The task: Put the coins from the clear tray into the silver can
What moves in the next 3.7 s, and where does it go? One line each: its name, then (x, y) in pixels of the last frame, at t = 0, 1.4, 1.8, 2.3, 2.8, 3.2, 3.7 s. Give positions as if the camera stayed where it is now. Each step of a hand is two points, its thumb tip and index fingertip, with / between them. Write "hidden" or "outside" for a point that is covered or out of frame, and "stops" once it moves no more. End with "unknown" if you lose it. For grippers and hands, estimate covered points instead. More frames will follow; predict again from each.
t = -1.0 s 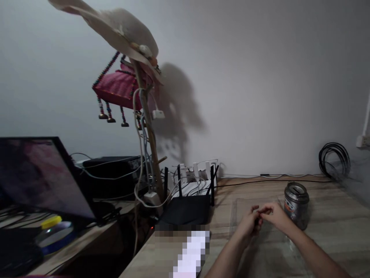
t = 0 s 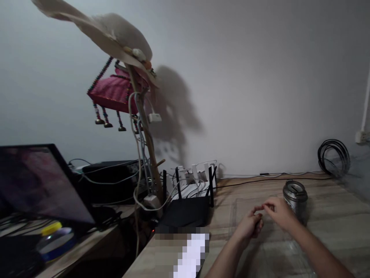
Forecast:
small coin: hidden (260, 215) (293, 186) hidden hidden hidden hidden
small brass coin: hidden hidden (258, 224) (257, 223) (257, 223) (298, 187) hidden
left hand: (263, 213)/(264, 210) (258, 208)/(264, 212) (252, 204)/(262, 211) (254, 206)/(262, 211) (249, 201)/(259, 207) (253, 204)/(260, 207) (255, 207)/(259, 207)
right hand: (265, 205)/(263, 209) (262, 213)/(261, 218) (294, 185)/(294, 186) (296, 184)/(295, 186) (257, 225)/(253, 226) (299, 185)/(300, 186) (293, 187)/(296, 191)

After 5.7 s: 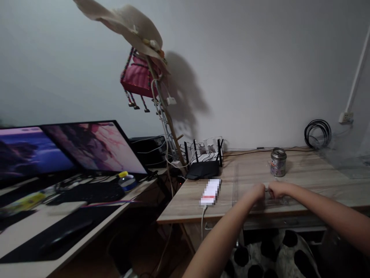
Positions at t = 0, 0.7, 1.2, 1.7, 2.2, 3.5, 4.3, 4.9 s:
small coin: (274, 196) (274, 196) (274, 196) (274, 196) (274, 196) (274, 196) (272, 188) (271, 183)
left hand: (270, 195)/(267, 193) (266, 200)/(269, 200) (262, 185)/(267, 191) (260, 188)/(261, 190) (264, 190)/(264, 188) (264, 191)/(264, 190) (262, 187)/(264, 188) (262, 188)/(264, 189)
right hand: (276, 196)/(274, 199) (279, 197)/(276, 198) (267, 191)/(265, 190) (280, 151)/(278, 150) (274, 163)/(274, 163) (276, 151)/(276, 151) (279, 199)/(274, 197) (276, 189)/(275, 187)

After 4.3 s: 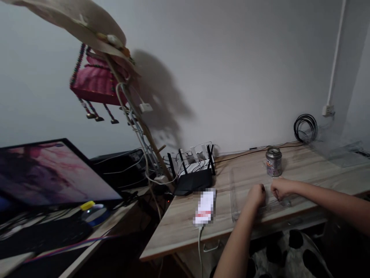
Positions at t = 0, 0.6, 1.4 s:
right hand: (281, 201)/(277, 200) (277, 191)/(276, 189) (274, 150)/(274, 148)

